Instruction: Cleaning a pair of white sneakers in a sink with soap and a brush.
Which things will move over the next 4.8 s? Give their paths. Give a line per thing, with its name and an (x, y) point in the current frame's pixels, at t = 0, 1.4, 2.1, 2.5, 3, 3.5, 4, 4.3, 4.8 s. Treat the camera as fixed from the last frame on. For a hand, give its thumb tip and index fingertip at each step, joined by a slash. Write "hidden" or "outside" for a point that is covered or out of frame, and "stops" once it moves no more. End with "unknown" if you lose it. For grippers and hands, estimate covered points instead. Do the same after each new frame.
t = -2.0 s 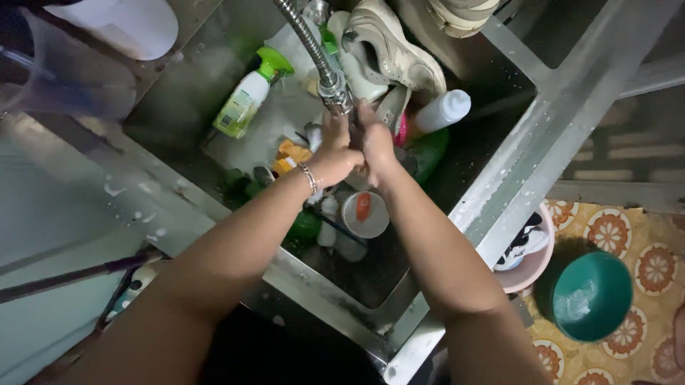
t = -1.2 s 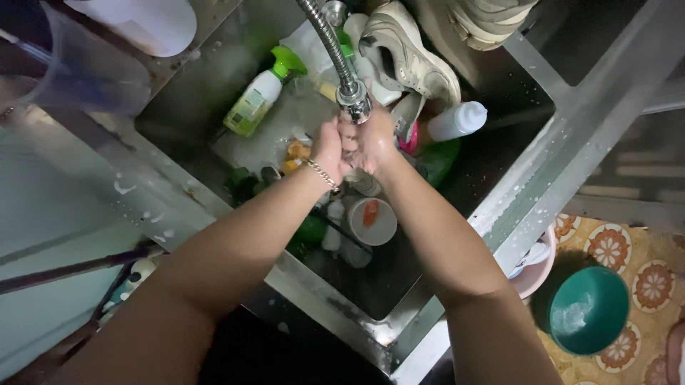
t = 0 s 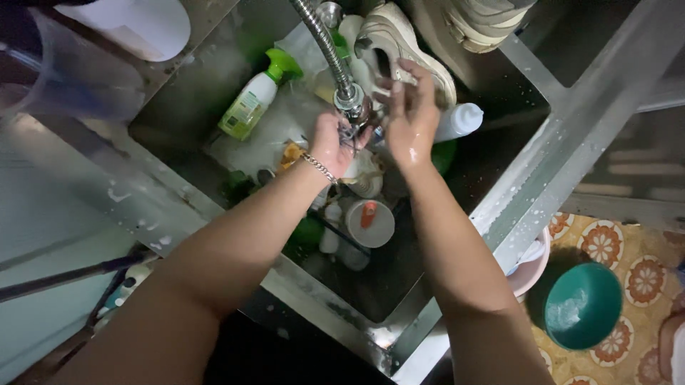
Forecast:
white sneaker with ridged toe: (362, 169) (355, 165) (341, 150) (325, 158) (348, 145) (356, 155) (370, 141) stops
left hand: (344, 115)/(356, 110) (329, 136)/(329, 130) (335, 125)/(343, 118) (279, 106)/(299, 96) (309, 125)/(306, 113) (343, 134)/(337, 114) (338, 114)/(351, 121) (342, 110)/(349, 120) (352, 129)/(354, 128)
right hand: (391, 86)/(398, 64) (417, 87)/(398, 117) (396, 141)/(406, 147) (385, 152)/(394, 152) (366, 142)/(369, 143) (372, 138)/(373, 144) (364, 134)/(364, 129) (366, 137)/(369, 133) (381, 135)/(379, 135)

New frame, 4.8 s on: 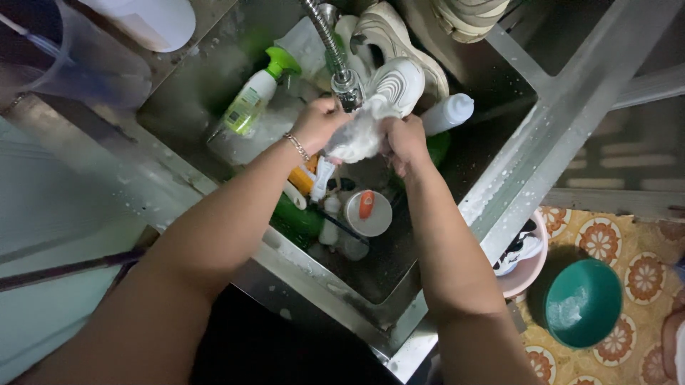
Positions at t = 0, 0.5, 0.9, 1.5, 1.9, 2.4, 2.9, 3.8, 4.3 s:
white sneaker with ridged toe: (375, 112) (351, 140) (351, 145) (349, 142) (375, 110) (388, 103) (404, 95) (407, 112) (409, 119)
left hand: (351, 116)/(353, 117) (346, 110)/(351, 104) (347, 117)/(352, 101) (351, 115)/(351, 97) (366, 120)/(367, 122) (355, 116)/(361, 105) (354, 115)/(361, 109) (371, 123)/(379, 101) (366, 136)/(357, 124)
right hand: (379, 122)/(378, 122) (359, 136)/(353, 134) (349, 128)/(348, 134) (343, 134)/(349, 138) (374, 112)/(372, 110) (384, 97)/(380, 96) (400, 88)/(397, 91) (405, 123)/(432, 107) (416, 116)/(415, 110)

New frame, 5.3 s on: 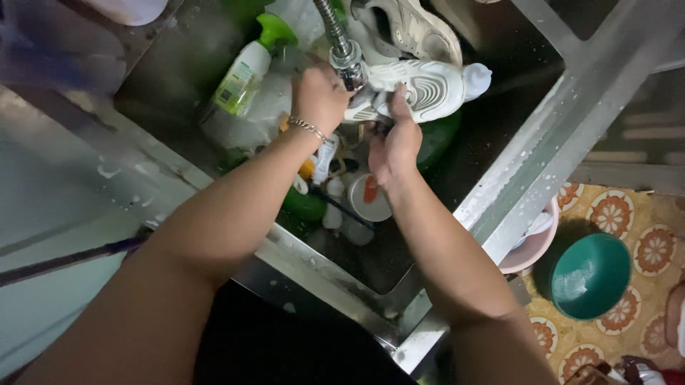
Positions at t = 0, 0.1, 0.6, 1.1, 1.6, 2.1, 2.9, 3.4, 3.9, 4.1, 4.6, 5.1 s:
white sneaker with ridged toe: (398, 91) (400, 88) (403, 85) (413, 89) (424, 74) (429, 131) (278, 233) (278, 247) (289, 239) (286, 256) (263, 256) (267, 248)
left hand: (354, 84)/(343, 83) (341, 80)/(342, 78) (340, 79)/(337, 59) (357, 95)/(351, 92) (367, 91)/(360, 83) (378, 159)/(395, 95) (258, 263)/(241, 226) (267, 273)/(276, 220) (276, 243)/(270, 234) (260, 234)/(253, 230) (247, 200)/(258, 195) (243, 215)/(262, 195)
right hand: (402, 89)/(391, 87) (403, 88)/(392, 87) (411, 86)/(393, 79) (416, 85)/(405, 83) (411, 92)/(438, 77) (423, 138)/(436, 128) (348, 61)/(342, 65) (352, 116)/(348, 138) (314, 248)/(321, 236) (328, 247)/(333, 235) (268, 319)/(250, 279) (262, 325)/(276, 259)

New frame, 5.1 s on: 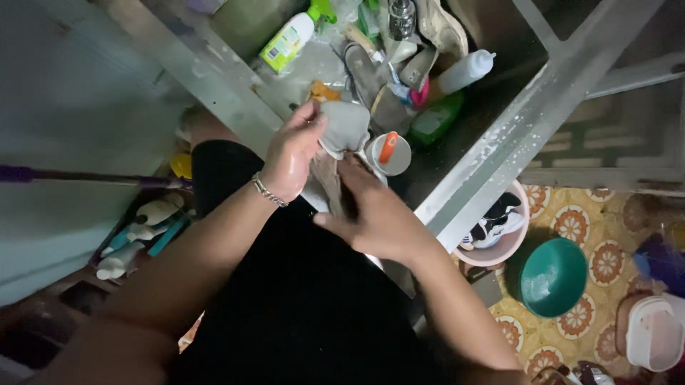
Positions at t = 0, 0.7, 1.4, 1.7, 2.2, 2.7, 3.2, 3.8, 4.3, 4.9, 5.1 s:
white sneaker with ridged toe: (338, 155) (376, 133) (375, 109) (375, 102) (387, 85) (383, 73) (378, 67) (385, 50) (400, 49) (396, 56) (407, 46)
left hand: (325, 120)/(339, 110) (389, 68)/(386, 61) (411, 31)/(401, 37) (405, 40)/(396, 46) (394, 76)/(397, 34) (362, 65)/(382, 37) (362, 55)/(375, 47) (377, 65)/(366, 17) (393, 44)/(394, 26) (391, 51)/(376, 31) (394, 51)/(370, 17)
right hand: (326, 222)/(343, 168) (377, 122)/(362, 121) (381, 78)/(367, 80) (387, 69)/(380, 60) (395, 60)/(385, 56) (393, 71)/(388, 64) (393, 73)/(400, 15) (397, 42)/(394, 24) (406, 46)/(403, 34) (400, 48)/(402, 39) (416, 30)/(418, 28)

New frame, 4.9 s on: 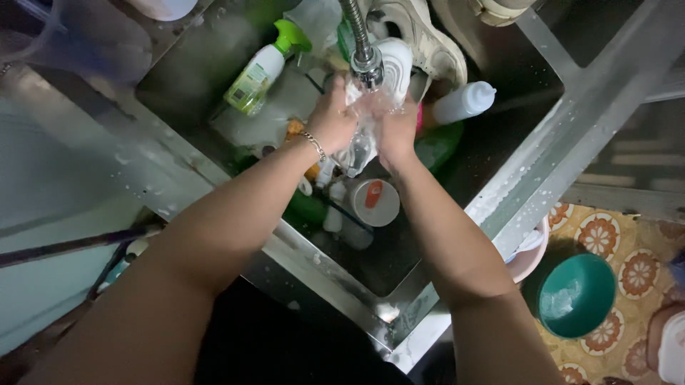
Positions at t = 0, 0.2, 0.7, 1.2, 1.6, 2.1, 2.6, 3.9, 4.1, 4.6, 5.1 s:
white sneaker with ridged toe: (371, 107) (381, 98) (409, 84) (366, 137) (313, 210) (311, 210) (332, 241) (334, 241) (340, 233) stops
orange-handled brush with white head: (372, 195) (372, 195) (372, 195) (372, 195) (385, 208) (401, 227) (373, 260) (381, 243) (362, 254) (350, 268) (354, 261)
left hand: (365, 101)/(349, 79) (367, 104)/(340, 67) (362, 134)/(378, 110) (363, 191)/(349, 167) (308, 248)/(295, 225) (307, 254)/(303, 214) (328, 278)/(326, 236) (336, 274)/(338, 239) (338, 270)/(329, 235) (341, 272)/(343, 248) (343, 273)/(342, 246)
right hand: (374, 101)/(376, 89) (388, 85)/(391, 79) (420, 67)/(426, 66) (383, 108)/(373, 109) (361, 196)/(366, 183) (428, 232)/(439, 218) (386, 260)/(388, 242) (361, 244)/(372, 236) (356, 253)/(365, 243) stops

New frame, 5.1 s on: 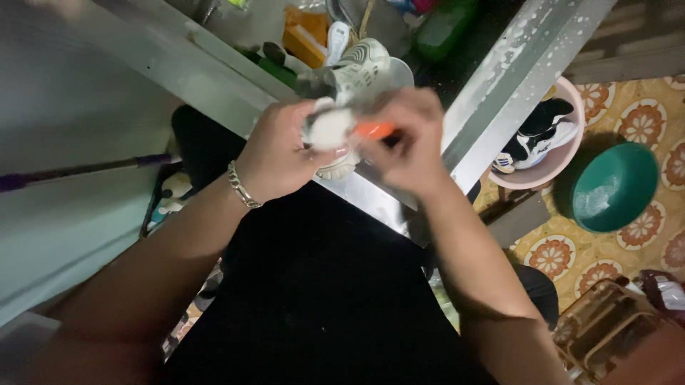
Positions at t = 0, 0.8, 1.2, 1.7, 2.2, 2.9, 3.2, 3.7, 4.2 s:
white sneaker with ridged toe: (346, 105) (348, 111) (349, 110) (353, 108) (354, 106) (355, 99) (343, 103) (352, 44) outside
orange-handled brush with white head: (358, 129) (376, 112) (378, 114) (374, 124) (363, 134) (367, 125) (425, 74) hidden hidden
left hand: (348, 147)/(345, 120) (352, 153)/(348, 128) (349, 152)/(345, 123) (354, 152)/(348, 131) (356, 156)/(351, 129) (357, 154)/(347, 126) (343, 141)/(334, 106) (344, 77)/(334, 41) (365, 6)/outside
right hand: (360, 128)/(373, 116) (369, 118)/(384, 105) (366, 125)/(379, 114) (368, 128)/(376, 114) (367, 131)/(380, 118) (369, 129)/(384, 124) (421, 79)/(433, 73) (394, 13)/(350, 24) outside

